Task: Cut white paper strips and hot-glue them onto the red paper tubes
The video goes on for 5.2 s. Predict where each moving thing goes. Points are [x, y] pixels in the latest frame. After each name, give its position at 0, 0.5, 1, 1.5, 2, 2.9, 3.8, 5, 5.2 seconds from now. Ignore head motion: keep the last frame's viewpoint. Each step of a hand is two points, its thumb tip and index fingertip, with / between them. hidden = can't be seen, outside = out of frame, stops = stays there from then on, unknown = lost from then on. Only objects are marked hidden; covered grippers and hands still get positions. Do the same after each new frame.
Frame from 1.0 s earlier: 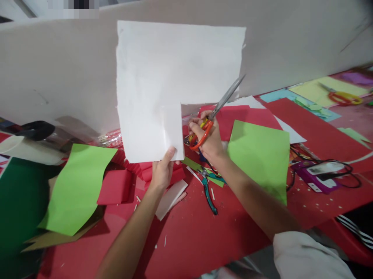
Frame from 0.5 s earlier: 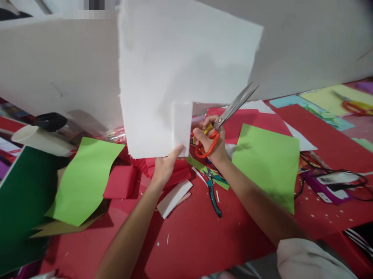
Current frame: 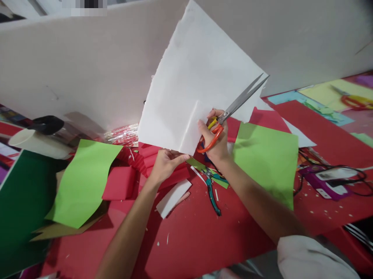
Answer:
large white foam sheet: [192, 78] [194, 72] [197, 71] [191, 76] [193, 70] [205, 82] [191, 79] [168, 87] [169, 88]
small white strip: [194, 128] [193, 127] [185, 127] [186, 126] [185, 127] [185, 133] [179, 135] [155, 130] [156, 131]
scissors with orange and yellow handles: [223, 119] [220, 120] [218, 120] [213, 119] [213, 120] [212, 124] [207, 125] [207, 141] [202, 138]
left hand: [191, 156]/[190, 157] [192, 153]/[192, 154] [185, 147]/[180, 151] [185, 149]/[183, 148] unknown
right hand: [198, 122]/[208, 119] [195, 121]/[206, 119] [191, 122]/[199, 117] [189, 122]/[197, 118] [189, 124]/[196, 120] [191, 126]/[195, 120] [187, 124]/[187, 126] [195, 149]/[208, 158] [188, 142]/[201, 150]

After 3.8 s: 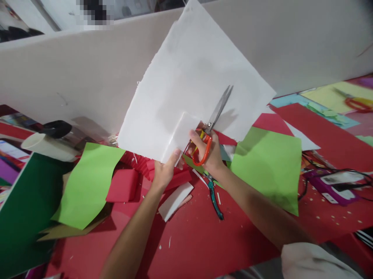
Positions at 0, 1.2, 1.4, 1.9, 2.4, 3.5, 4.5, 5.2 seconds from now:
large white foam sheet: [192, 85] [170, 93] [172, 93] [171, 89] [172, 89] [170, 95] [174, 91] [176, 94]
small white strip: [181, 138] [158, 133] [159, 134] [157, 135] [157, 137] stops
scissors with orange and yellow handles: [209, 129] [208, 144] [203, 141] [199, 140] [196, 143] [191, 144] [193, 140] [198, 141]
left hand: [179, 148]/[179, 163] [154, 143]/[154, 152] [156, 143]/[156, 148] [154, 145]/[153, 152] [151, 146]/[147, 156] [151, 148]/[145, 160] [153, 147]/[151, 149] [152, 147]/[148, 156]
right hand: [189, 128]/[189, 130] [197, 152]/[210, 161] [190, 146]/[202, 153] [188, 142]/[193, 141] [184, 153]/[191, 145] [176, 157]/[191, 153] [178, 149]/[192, 150] [187, 146]/[202, 153]

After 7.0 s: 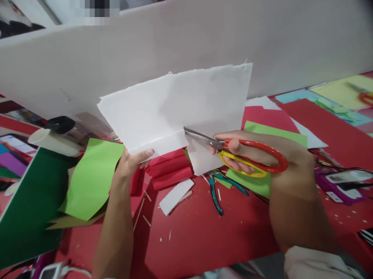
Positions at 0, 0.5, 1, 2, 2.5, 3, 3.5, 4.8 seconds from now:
large white foam sheet: [181, 107] [173, 91] [180, 109] [169, 102] [180, 103] [176, 99] [181, 112] [149, 71]
small white strip: [160, 146] [154, 138] [155, 150] [157, 142] [165, 144] [157, 142] [164, 152] [129, 127]
scissors with orange and yellow handles: [223, 146] [211, 138] [223, 149] [218, 144] [229, 147] [232, 146] [236, 145] [297, 124]
left hand: [152, 150]/[145, 158] [148, 146]/[142, 156] [144, 155]/[139, 163] [153, 150]/[144, 155] [158, 153]/[148, 157] [148, 149]/[140, 153] [155, 158]/[144, 170] [110, 142]/[103, 157]
right hand: [222, 142]/[215, 156] [207, 137]/[207, 151] [258, 138]/[217, 162] [218, 145]/[213, 160] [217, 146]/[234, 164] unknown

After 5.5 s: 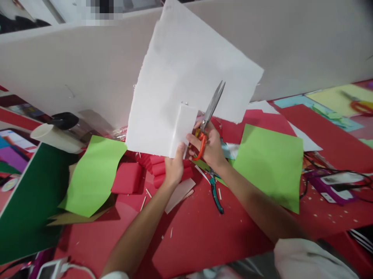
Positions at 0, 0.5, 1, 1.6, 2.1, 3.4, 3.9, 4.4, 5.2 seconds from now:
large white foam sheet: [184, 74] [209, 63] [171, 92] [172, 89] [163, 120] [129, 133] [134, 159] [122, 162] [140, 95]
small white strip: [184, 130] [207, 119] [194, 135] [197, 133] [205, 150] [184, 166] [182, 159] [181, 162] [172, 141]
scissors with orange and yellow handles: [204, 126] [228, 109] [208, 122] [206, 121] [208, 135] [187, 153] [196, 146] [190, 150] [192, 135]
left hand: [182, 141]/[189, 149] [152, 135]/[160, 126] [165, 133]/[158, 127] [170, 134]/[164, 130] [81, 123]/[67, 125] [171, 159]/[172, 160] [166, 159]/[169, 160] [169, 158]/[178, 155] [166, 140]/[161, 147]
right hand: [184, 134]/[194, 129] [207, 118]/[217, 107] [196, 132]/[193, 122] [195, 131]/[199, 120] [202, 150]/[198, 135] [183, 170]/[184, 150] [184, 155]/[188, 140] [181, 161]/[182, 148] [178, 143]/[187, 132]

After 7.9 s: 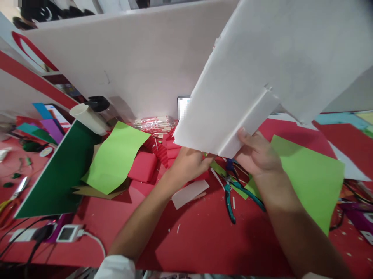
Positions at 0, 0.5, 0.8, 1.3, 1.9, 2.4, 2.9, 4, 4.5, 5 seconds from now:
large white foam sheet: [265, 66] [302, 51] [347, 46] outside [339, 45] [336, 51] [346, 55] [315, 46] [302, 49] [327, 44]
small white strip: [252, 122] [281, 114] [290, 104] [304, 105] [277, 111] [283, 110] [293, 109] [265, 112] [269, 111] [277, 110]
scissors with orange and yellow handles: hidden [195, 119] [203, 133] [217, 145] [229, 152] stops
left hand: [209, 155]/[212, 154] [199, 145]/[195, 116] [210, 155]/[205, 120] [226, 173]/[219, 142] [243, 174]/[228, 152] [245, 175]/[230, 154] [245, 180]/[229, 155] [235, 163]/[228, 157] unknown
right hand: [237, 127]/[230, 118] [268, 120]/[256, 109] [270, 108]/[283, 92] [288, 102]/[290, 92] [265, 115]/[282, 98] [272, 114]/[288, 93] [288, 111]/[310, 91] [252, 119]/[293, 92] [260, 117]/[298, 90] [263, 117]/[299, 88]

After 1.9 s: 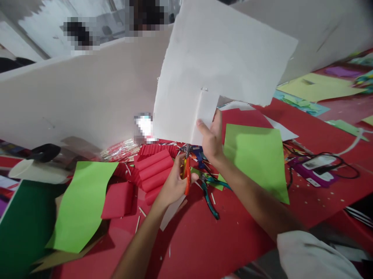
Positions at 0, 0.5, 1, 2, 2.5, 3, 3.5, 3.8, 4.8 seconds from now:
large white foam sheet: [214, 64] [215, 68] [224, 67] [204, 66] [198, 68] [207, 64] [204, 64] [201, 70] [197, 79]
small white strip: [205, 114] [209, 112] [217, 108] [199, 116] [202, 115] [204, 113] [202, 115] [201, 115] [198, 120]
left hand: [202, 174]/[190, 157] [201, 176]/[192, 158] [201, 180]/[191, 159] [191, 168]/[191, 162] unknown
right hand: [197, 120]/[206, 103] [201, 118]/[208, 99] [211, 112]/[222, 93] [193, 125]/[210, 97] [198, 122]/[213, 94] [196, 123]/[211, 94] [196, 124]/[211, 95] [196, 123]/[209, 95] [192, 127]/[205, 102]

